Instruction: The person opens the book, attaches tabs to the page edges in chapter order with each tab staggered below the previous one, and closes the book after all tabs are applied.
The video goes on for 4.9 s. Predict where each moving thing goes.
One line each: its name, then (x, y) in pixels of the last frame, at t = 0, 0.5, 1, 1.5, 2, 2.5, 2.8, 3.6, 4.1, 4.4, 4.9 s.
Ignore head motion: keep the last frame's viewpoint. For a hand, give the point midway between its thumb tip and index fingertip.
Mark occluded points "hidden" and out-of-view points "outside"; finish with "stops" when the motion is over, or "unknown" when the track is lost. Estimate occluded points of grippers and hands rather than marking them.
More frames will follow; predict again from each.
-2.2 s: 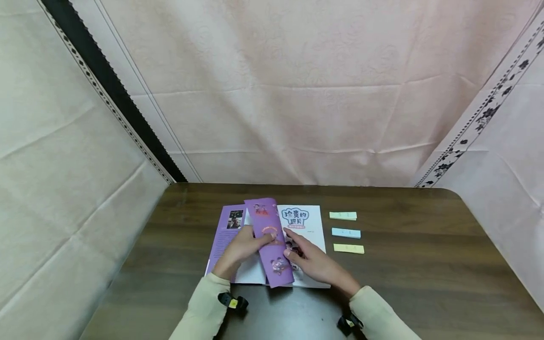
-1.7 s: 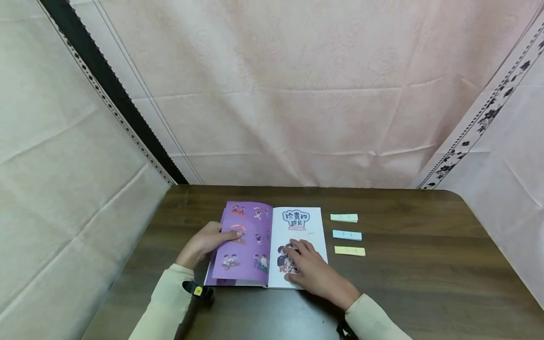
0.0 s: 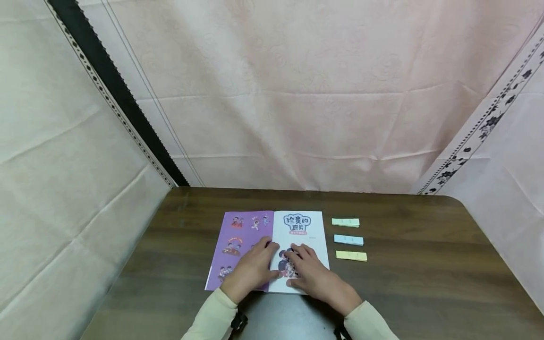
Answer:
left hand: (278, 261) (279, 261) (279, 261) (280, 261) (279, 260) (279, 261) (280, 261) (287, 243) (268, 239) (248, 233) (225, 244)
right hand: (284, 268) (296, 246) (303, 221) (303, 224) (307, 210) (310, 230) (310, 239) (295, 239) (288, 251) (286, 268) (286, 269)

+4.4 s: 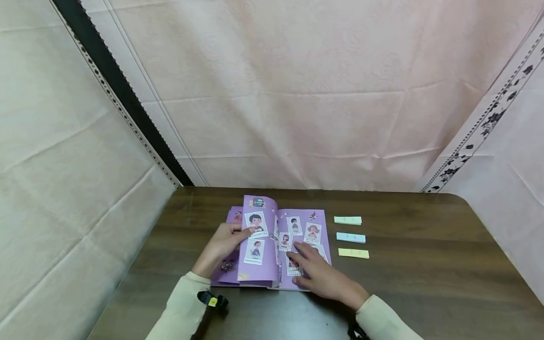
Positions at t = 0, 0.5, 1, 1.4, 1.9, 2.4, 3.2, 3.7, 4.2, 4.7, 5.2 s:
left hand: (251, 232) (228, 242) (227, 244) (247, 245) (278, 257) (282, 258) stops
right hand: (288, 265) (288, 267) (288, 267) (289, 268) (288, 268) (289, 268) (303, 230) (304, 224) (304, 224) (308, 209) (307, 223)

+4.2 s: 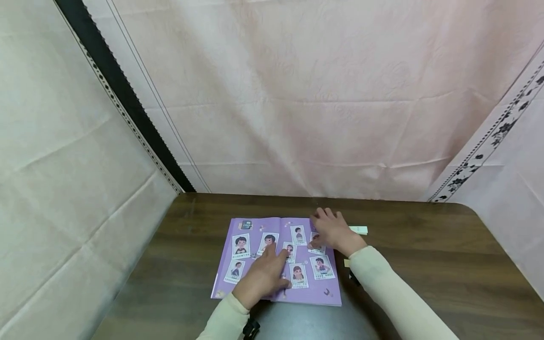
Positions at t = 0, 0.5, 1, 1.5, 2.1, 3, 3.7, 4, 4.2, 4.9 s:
left hand: (287, 269) (287, 268) (288, 268) (294, 252) (290, 249) (267, 247) (233, 250) (244, 240) (269, 256) (281, 261)
right hand: (308, 233) (312, 217) (312, 232) (304, 245) (293, 257) (286, 263) (274, 279) (272, 282) (273, 280) (299, 264)

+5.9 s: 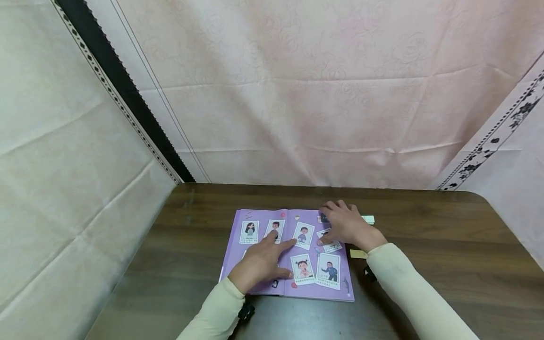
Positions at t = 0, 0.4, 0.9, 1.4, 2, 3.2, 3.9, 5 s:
left hand: (293, 259) (293, 259) (292, 259) (292, 260) (295, 240) (242, 240) (244, 235) (285, 253)
right hand: (316, 226) (319, 221) (331, 225) (328, 244) (308, 240) (299, 271) stops

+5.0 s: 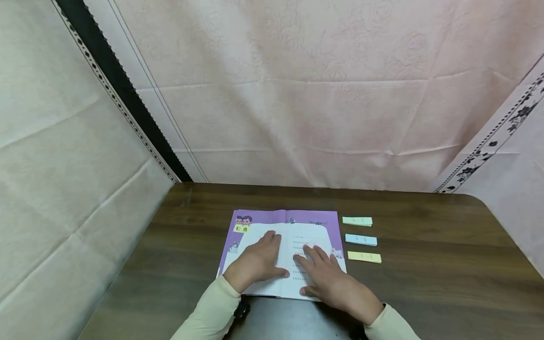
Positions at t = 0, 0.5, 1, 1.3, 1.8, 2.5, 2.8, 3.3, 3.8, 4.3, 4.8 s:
left hand: (283, 254) (282, 255) (283, 257) (283, 256) (283, 256) (283, 255) (283, 255) (293, 265) (284, 236) (260, 241) (239, 251)
right hand: (295, 274) (309, 249) (313, 226) (312, 227) (311, 226) (328, 222) (325, 231) (317, 238) (294, 247) (286, 265) (289, 273)

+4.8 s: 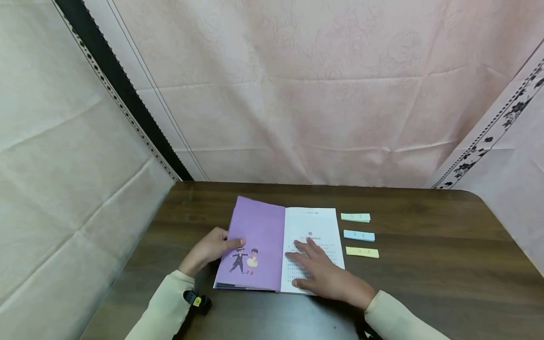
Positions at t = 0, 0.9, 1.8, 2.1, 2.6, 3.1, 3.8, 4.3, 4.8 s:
green sticky tab: (355, 217) (355, 217) (355, 217) (355, 217) (355, 217) (355, 217) (354, 218) (327, 229) (306, 257)
left hand: (239, 247) (279, 258) (288, 260) (289, 262) (289, 262) (288, 260) stops
right hand: (288, 268) (288, 272) (291, 270) (291, 270) (316, 243) (348, 217) (353, 220) (330, 232) (309, 256)

